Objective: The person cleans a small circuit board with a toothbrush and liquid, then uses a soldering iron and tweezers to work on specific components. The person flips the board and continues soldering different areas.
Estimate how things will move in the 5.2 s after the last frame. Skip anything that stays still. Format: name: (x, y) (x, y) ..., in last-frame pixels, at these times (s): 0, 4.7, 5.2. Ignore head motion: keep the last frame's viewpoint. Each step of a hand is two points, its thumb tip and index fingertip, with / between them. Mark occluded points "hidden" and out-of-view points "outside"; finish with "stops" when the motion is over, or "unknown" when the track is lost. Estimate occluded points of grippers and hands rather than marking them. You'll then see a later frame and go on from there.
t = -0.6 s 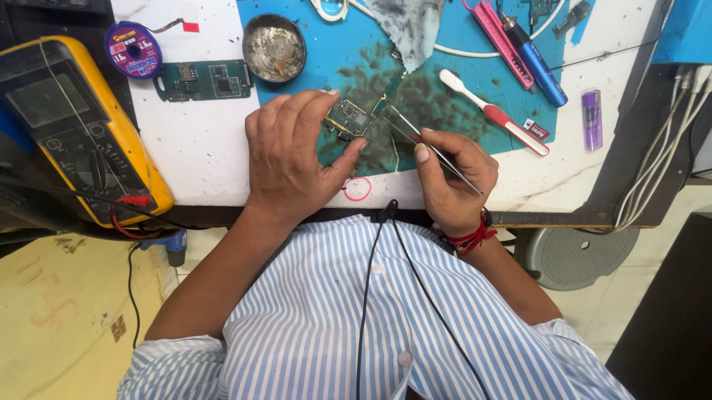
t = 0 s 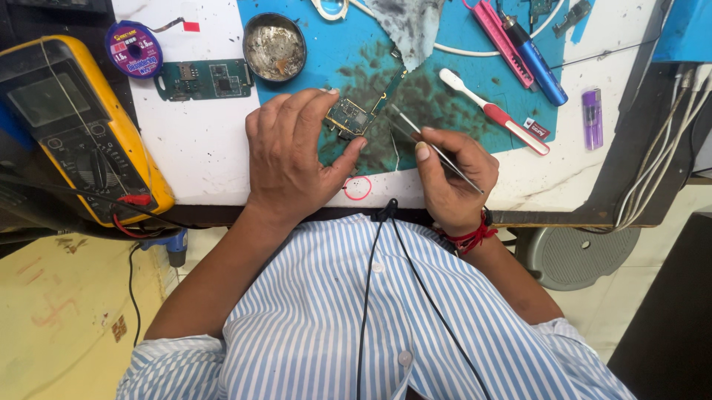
metal tweezers: (436, 151) (603, 34) (603, 34)
white and red toothbrush: (495, 113) (485, 158) (475, 162)
right hand: (425, 145)/(429, 131) (495, 172)/(470, 136) (495, 168)/(466, 136)

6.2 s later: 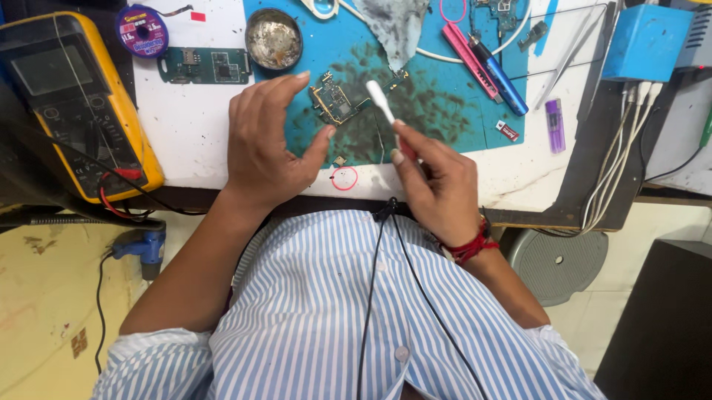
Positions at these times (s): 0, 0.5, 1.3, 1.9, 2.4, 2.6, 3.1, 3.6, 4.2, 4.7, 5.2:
white and red toothbrush: (403, 141) (386, 148) (393, 142) (398, 136) (391, 144) (395, 138) (388, 134) (387, 139) (396, 134) (379, 149) (382, 143)
left hand: (326, 130)/(302, 77) (332, 129)/(311, 68) (332, 129)/(314, 73) (334, 130)/(316, 75) (336, 130)/(314, 74) (337, 130)/(315, 74) (335, 127)/(318, 74) (334, 129)/(322, 80) (334, 132)/(311, 77) (327, 126)/(307, 86) (327, 128)/(311, 91)
right hand: (397, 156)/(397, 123) (386, 162)/(378, 133) (389, 156)/(383, 128) (390, 158)/(382, 128) (392, 158)/(384, 128) (394, 158)/(387, 128) (388, 155)/(377, 125) (390, 162)/(377, 130) (387, 151)/(383, 120) (379, 165)/(370, 135) (382, 161)/(372, 134)

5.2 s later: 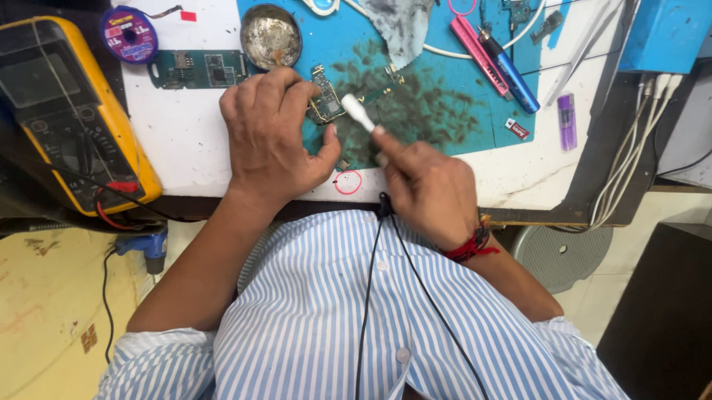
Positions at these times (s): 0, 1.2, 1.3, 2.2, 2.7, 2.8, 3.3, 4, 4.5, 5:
small L-shaped circuit board: (328, 99) (327, 106) (328, 103) (326, 105) (329, 108) (329, 108) (326, 111) (332, 112) stops
white and red toothbrush: (388, 144) (377, 148) (365, 118) (422, 120) (400, 135) (395, 136) (385, 149) (416, 121) (408, 139) (409, 138)
left hand: (330, 128)/(313, 90) (328, 134)/(314, 89) (328, 132)/(313, 90) (327, 133)/(314, 91) (329, 131)/(317, 96) (330, 131)/(316, 98) (334, 136)/(319, 99) (335, 139)/(320, 97) stops
right hand: (388, 163)/(377, 134) (376, 165)/(363, 133) (365, 143)/(356, 110) (414, 131)/(409, 105) (393, 155)/(380, 131) (396, 154)/(382, 128) (394, 161)/(379, 135) (409, 132)/(401, 112) (403, 150)/(388, 133) (406, 154)/(389, 140)

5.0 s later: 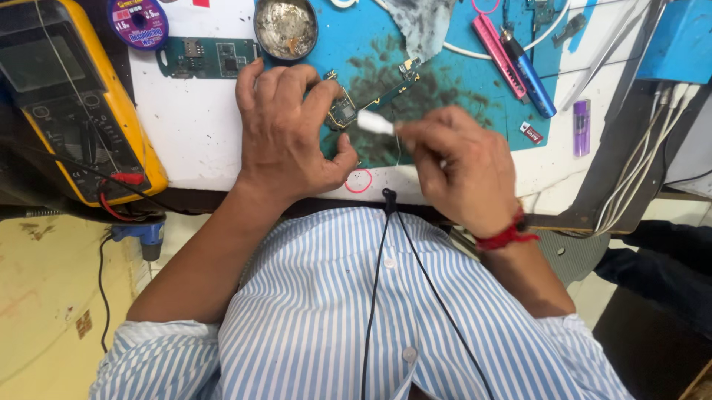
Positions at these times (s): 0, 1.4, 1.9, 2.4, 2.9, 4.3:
small L-shaped circuit board: (344, 108) (341, 106) (340, 103) (342, 104) (356, 102) (361, 99)
white and red toothbrush: (421, 136) (436, 96) (482, 92) (456, 111) (452, 117) (580, 65)
left hand: (342, 139)/(331, 91) (349, 117)/(339, 72) (348, 113)/(341, 72) (348, 110)/(343, 71) (351, 128)/(348, 83) (374, 133)/(367, 97)
right hand: (416, 152)/(400, 137) (422, 97)/(398, 84) (450, 77)/(446, 77) (430, 111)/(403, 97) (443, 123)/(424, 102) (542, 68)/(554, 45)

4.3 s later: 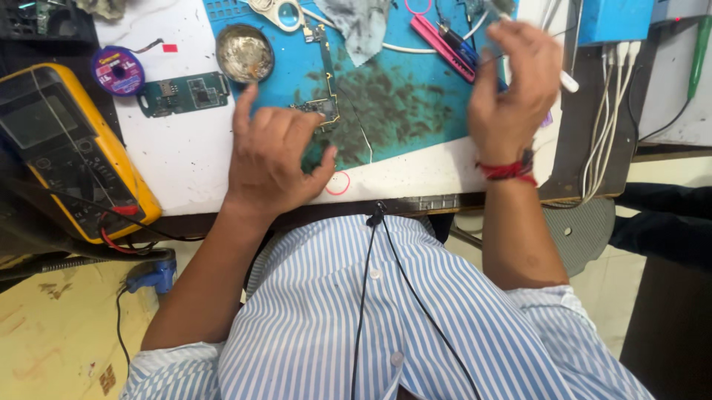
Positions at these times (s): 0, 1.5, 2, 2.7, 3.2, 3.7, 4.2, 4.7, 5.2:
small L-shaped circuit board: (319, 111) (335, 115) (335, 115) (334, 112) (330, 109) stops
black soldering iron: hidden (342, 164) (485, 137) (485, 167) (423, 157) (410, 156) stops
left hand: (337, 141)/(323, 108) (349, 189)/(349, 186) (357, 308)/(384, 283) (337, 148)/(317, 93) (332, 140)/(314, 89) (330, 137)/(317, 93) stops
right hand: (486, 56)/(489, 32) (364, 151)/(379, 128) (469, 107)/(466, 97) (445, 139)/(449, 133) (389, 131)/(398, 120) (370, 133)/(379, 125) stops

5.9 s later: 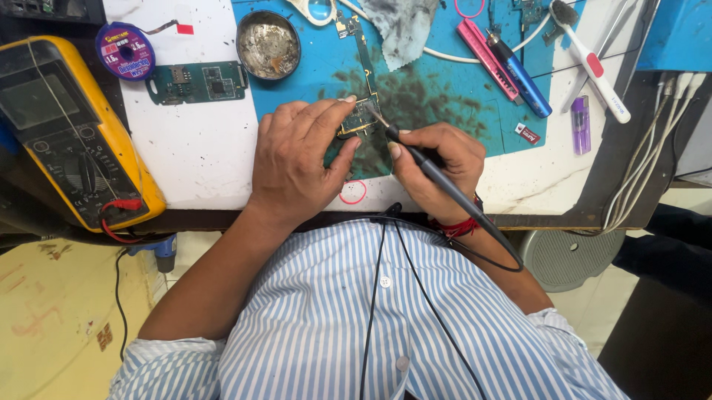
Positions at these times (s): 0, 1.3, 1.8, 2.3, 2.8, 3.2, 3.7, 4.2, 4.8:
black soldering iron: (432, 172) (467, 187) (438, 179) (428, 178) stops
left hand: (355, 144)/(349, 100) (365, 157)/(354, 106) (361, 155)/(341, 115) stops
right hand: (395, 143)/(405, 133) (441, 156)/(442, 145) (399, 148)/(409, 138) (390, 145)/(401, 139) (391, 140)/(403, 135) (391, 138)/(404, 133) (389, 144)/(400, 138) stops

